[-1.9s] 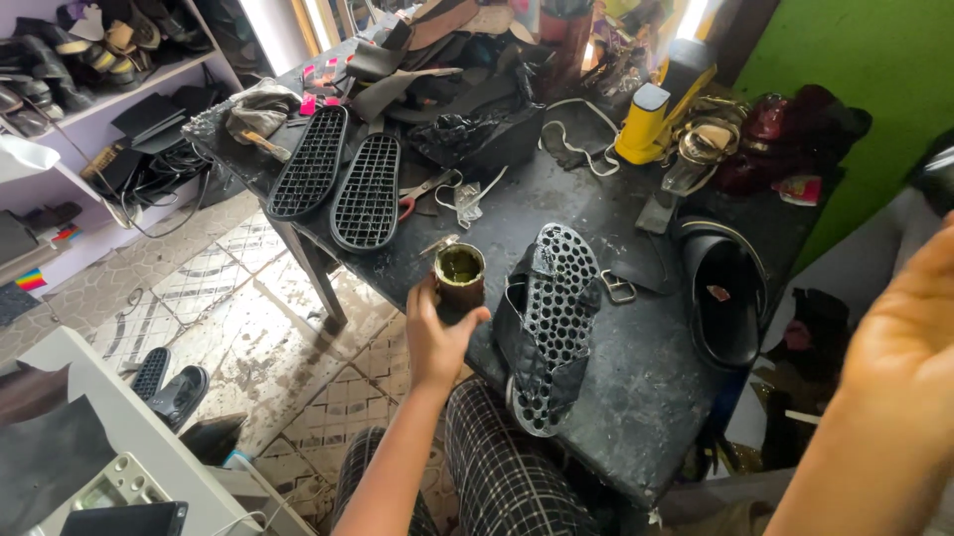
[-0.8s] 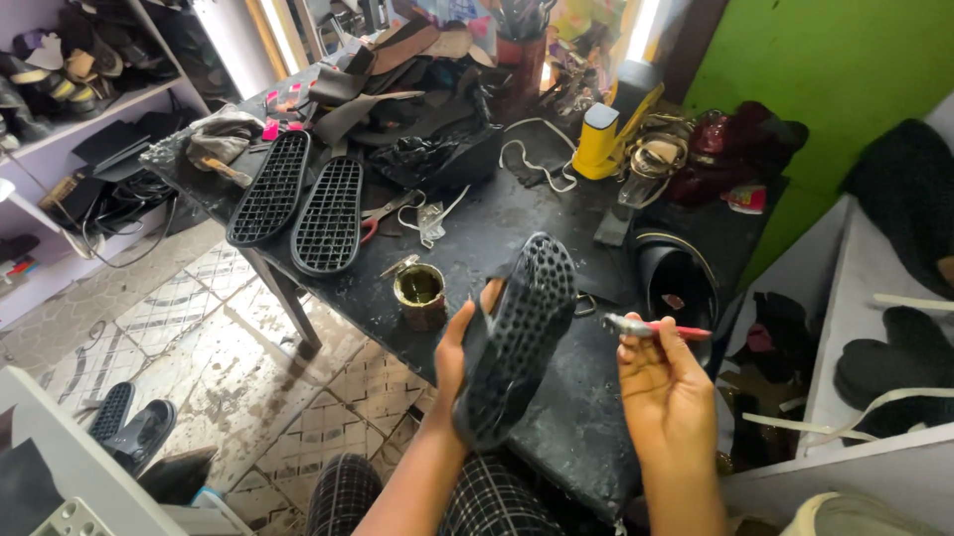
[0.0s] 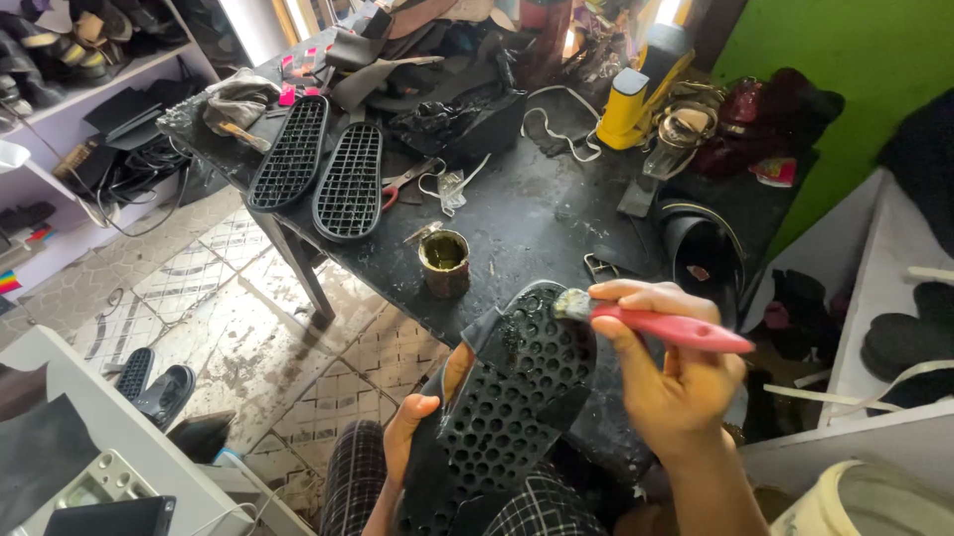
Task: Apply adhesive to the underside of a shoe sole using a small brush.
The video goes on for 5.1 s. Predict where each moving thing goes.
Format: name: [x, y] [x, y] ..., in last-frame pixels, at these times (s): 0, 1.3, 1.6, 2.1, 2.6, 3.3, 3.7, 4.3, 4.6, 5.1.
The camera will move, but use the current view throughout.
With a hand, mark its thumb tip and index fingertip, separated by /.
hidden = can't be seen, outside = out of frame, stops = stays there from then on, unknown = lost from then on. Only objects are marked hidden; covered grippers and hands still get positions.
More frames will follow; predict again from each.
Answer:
black sandal with honeycomb sole: [496, 409] [482, 418] [475, 418] [471, 413] [471, 400] [465, 393] [470, 398] [471, 399] [476, 399] [479, 401]
red-handled brush: [653, 323] [646, 340] [651, 349] [653, 345] [644, 356] [619, 372] [617, 347] [569, 393] [606, 328] [580, 343]
left hand: [432, 398]/[481, 351] [414, 414]/[461, 370] [410, 410]/[458, 357] [400, 408]/[446, 345] [398, 397]/[441, 331] [400, 385]/[440, 332] [405, 390]/[449, 343] [405, 394]/[453, 341] [414, 391]/[461, 338] [418, 388]/[462, 356]
right hand: [602, 327]/[633, 301] [590, 335]/[624, 313] [594, 340]/[631, 317] [600, 336]/[635, 316] [590, 349]/[627, 331] [568, 362]/[602, 343] [570, 339]/[604, 324] [539, 371]/[557, 366] [559, 339]/[573, 336] [536, 342]/[548, 339]

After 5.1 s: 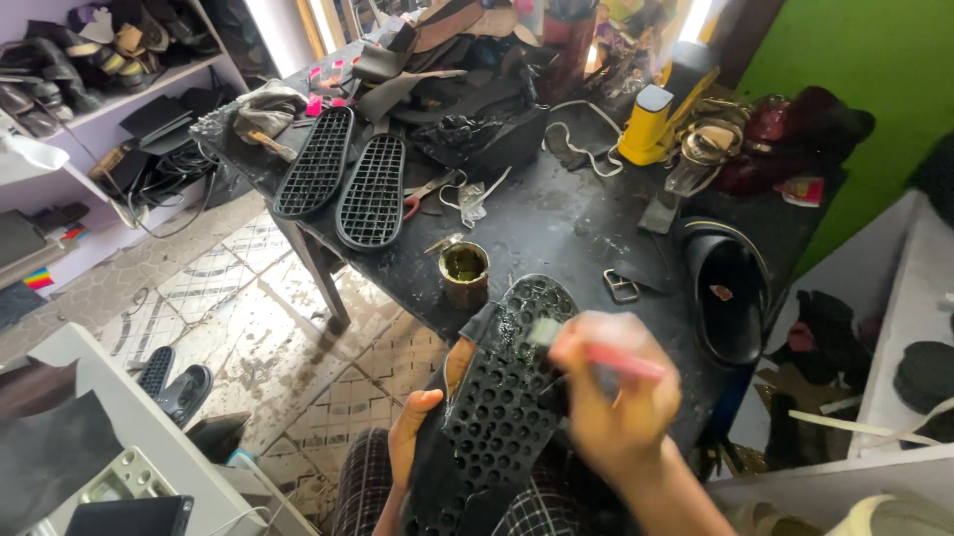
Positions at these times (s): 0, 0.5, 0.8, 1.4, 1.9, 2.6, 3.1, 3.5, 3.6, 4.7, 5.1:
red-handled brush: [599, 351] [574, 375] [615, 302] [559, 420] [555, 416] [584, 361] [553, 358] [550, 385] [547, 394] [548, 389] [555, 367]
left hand: [435, 392]/[480, 363] [437, 391]/[480, 373] [443, 397]/[491, 366] [442, 386]/[480, 382] [449, 381]/[489, 346] [458, 375]/[506, 340] [458, 372]/[507, 337] [457, 370]/[503, 335] [458, 374]/[503, 343] [463, 371]/[510, 334] [470, 361]/[514, 330]
right hand: [555, 349]/[568, 346] [549, 358]/[566, 356] [577, 305]/[588, 304] [540, 396]/[550, 397] [533, 394]/[545, 393] [536, 365]/[549, 362] [525, 357]/[538, 355] [519, 371]/[537, 368] [523, 370]/[541, 367] [524, 382]/[533, 381] [530, 383]/[537, 385]

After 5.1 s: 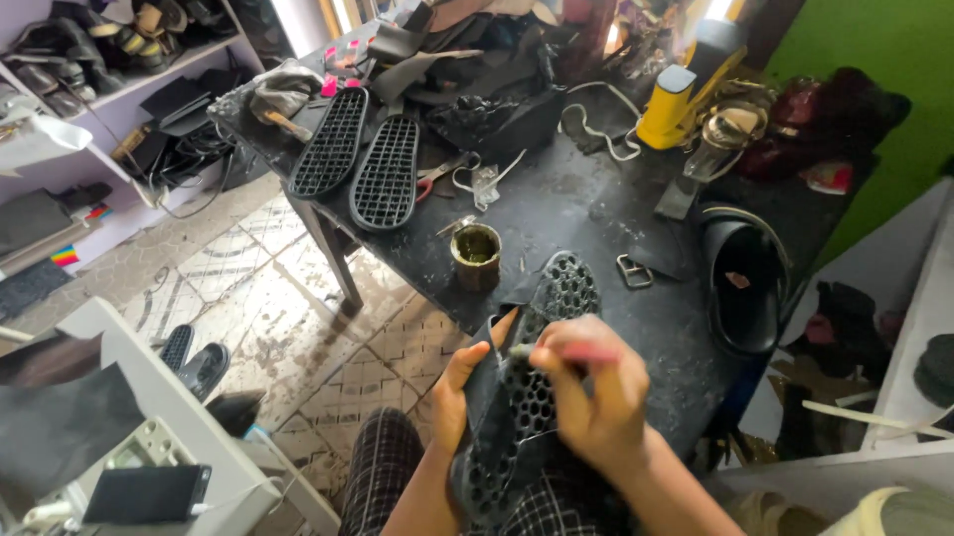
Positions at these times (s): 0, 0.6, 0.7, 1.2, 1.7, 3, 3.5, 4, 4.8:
small open glue tin: [475, 256] [475, 256] [475, 256] [475, 256] [475, 256] [475, 256] [475, 256] [476, 264] [514, 330]
black sandal with honeycomb sole: [522, 387] [500, 382] [496, 383] [502, 381] [508, 377] [605, 307] [567, 311] stops
red-handled brush: [566, 353] [560, 385] [546, 425] [565, 415] [570, 408] [786, 352] [774, 344] [664, 298] [538, 340]
left hand: [481, 346]/[525, 316] [458, 345]/[504, 312] [453, 350]/[495, 318] [455, 360]/[501, 325] [458, 352]/[504, 318] [517, 307]/[549, 312] [463, 296]/[420, 271] [504, 283]/[437, 243] [530, 347]/[466, 308]
right hand: [540, 369]/[548, 371] [533, 380]/[548, 378] [528, 398]/[543, 395] [543, 390]/[557, 389] [545, 392]/[559, 390] [789, 345]/[776, 332] [790, 337]/[777, 335] [664, 298]/[667, 286] [518, 336]/[527, 327]

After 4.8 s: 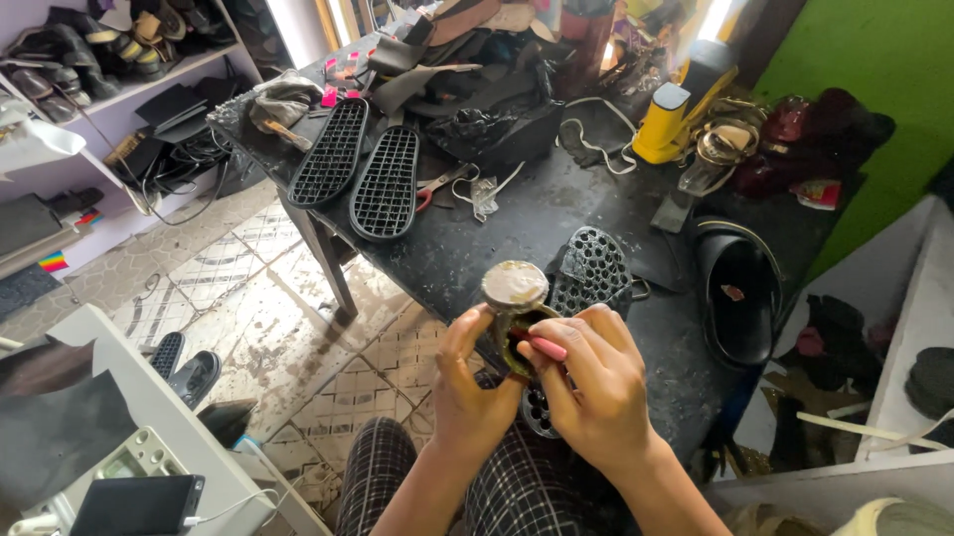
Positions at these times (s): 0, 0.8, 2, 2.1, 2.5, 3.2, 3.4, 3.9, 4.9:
small open glue tin: [517, 337] [525, 334] [470, 276] [475, 257] [483, 244] stops
black sandal with honeycomb sole: [584, 298] [584, 298] [584, 298] [584, 298] [584, 298] [607, 312] [639, 310] [615, 328] [569, 327]
red-handled brush: [546, 347] [598, 317] hidden hidden [881, 309] [782, 340] [750, 346] [695, 351] [709, 340]
left hand: [534, 354]/[471, 314] [531, 358]/[483, 315] [494, 293]/[449, 266] [498, 273]/[455, 248] [489, 293]/[442, 258] [534, 321]/[577, 318] [559, 319]/[600, 326] [484, 338]/[551, 335] [475, 342]/[529, 325]
right hand: [525, 343]/[535, 333] [620, 295]/[609, 305] unknown

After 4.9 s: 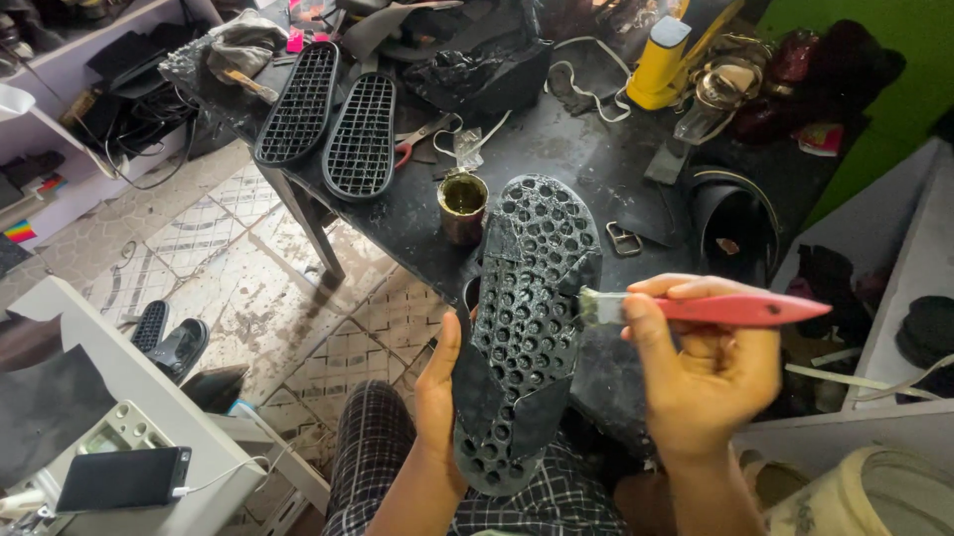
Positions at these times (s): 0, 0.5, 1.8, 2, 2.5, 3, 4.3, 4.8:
black sandal with honeycomb sole: [522, 333] [517, 329] [511, 334] [513, 338] [511, 339] [513, 341] [503, 337] [494, 340]
red-handled brush: [701, 310] [661, 333] [629, 324] [617, 335] [584, 350] [639, 297] [637, 322] [591, 370]
left hand: [452, 314]/[509, 295] [440, 315]/[496, 293] [436, 314]/[504, 304] [439, 321]/[506, 311] [435, 319]/[495, 307] [442, 322]/[496, 303] [432, 320]/[491, 306] [424, 325]/[481, 310]
right hand: [640, 300]/[679, 282] [601, 319]/[638, 308] [579, 333]/[605, 314] [573, 340]/[592, 322] [551, 364]/[562, 345] [597, 295]/[610, 286] [592, 327]/[600, 313] [549, 373]/[565, 359]

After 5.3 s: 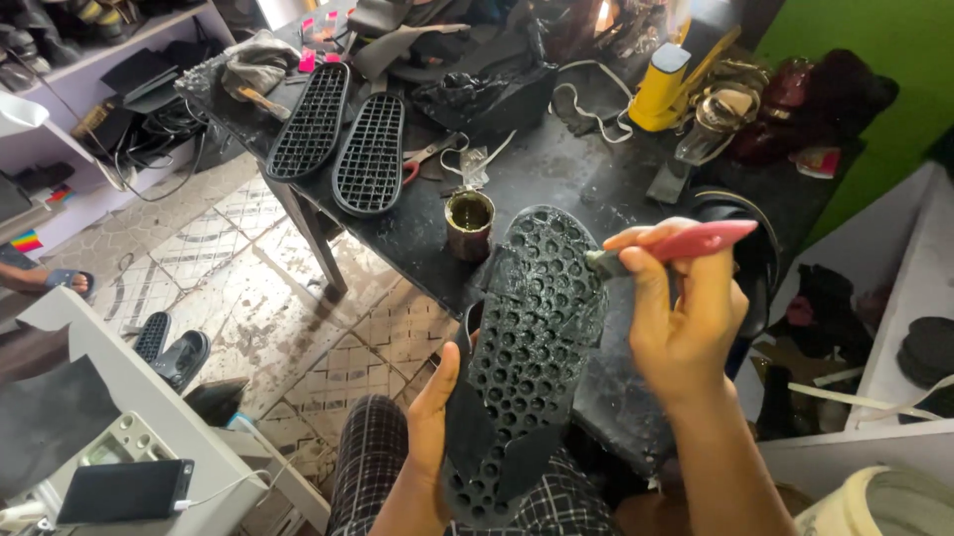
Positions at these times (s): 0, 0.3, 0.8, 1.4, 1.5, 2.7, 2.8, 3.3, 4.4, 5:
black sandal with honeycomb sole: [522, 363] [519, 362] [512, 358] [512, 350] [512, 354] [528, 378] [521, 378] [516, 363] [500, 359] [494, 365]
red-handled brush: [671, 246] [638, 324] [564, 394] [555, 410] [561, 404] [578, 305] [557, 351] [606, 359] [600, 365] [581, 391]
left hand: [450, 345]/[500, 326] [449, 344]/[501, 321] [449, 346]/[493, 325] [444, 336]/[491, 315] [439, 337]/[487, 312] [472, 347]/[523, 330] [464, 345]/[515, 330] [445, 337]/[501, 317] [427, 342]/[479, 326] [420, 348]/[471, 325]
right hand: [636, 249]/[649, 240] [600, 325]/[610, 318] [540, 391]/[543, 383] [530, 401]/[541, 394] [527, 398]/[538, 392] [542, 310]/[554, 306] [532, 347]/[539, 343] [572, 356]/[586, 346] [561, 361]/[576, 350] [549, 385]/[565, 375]

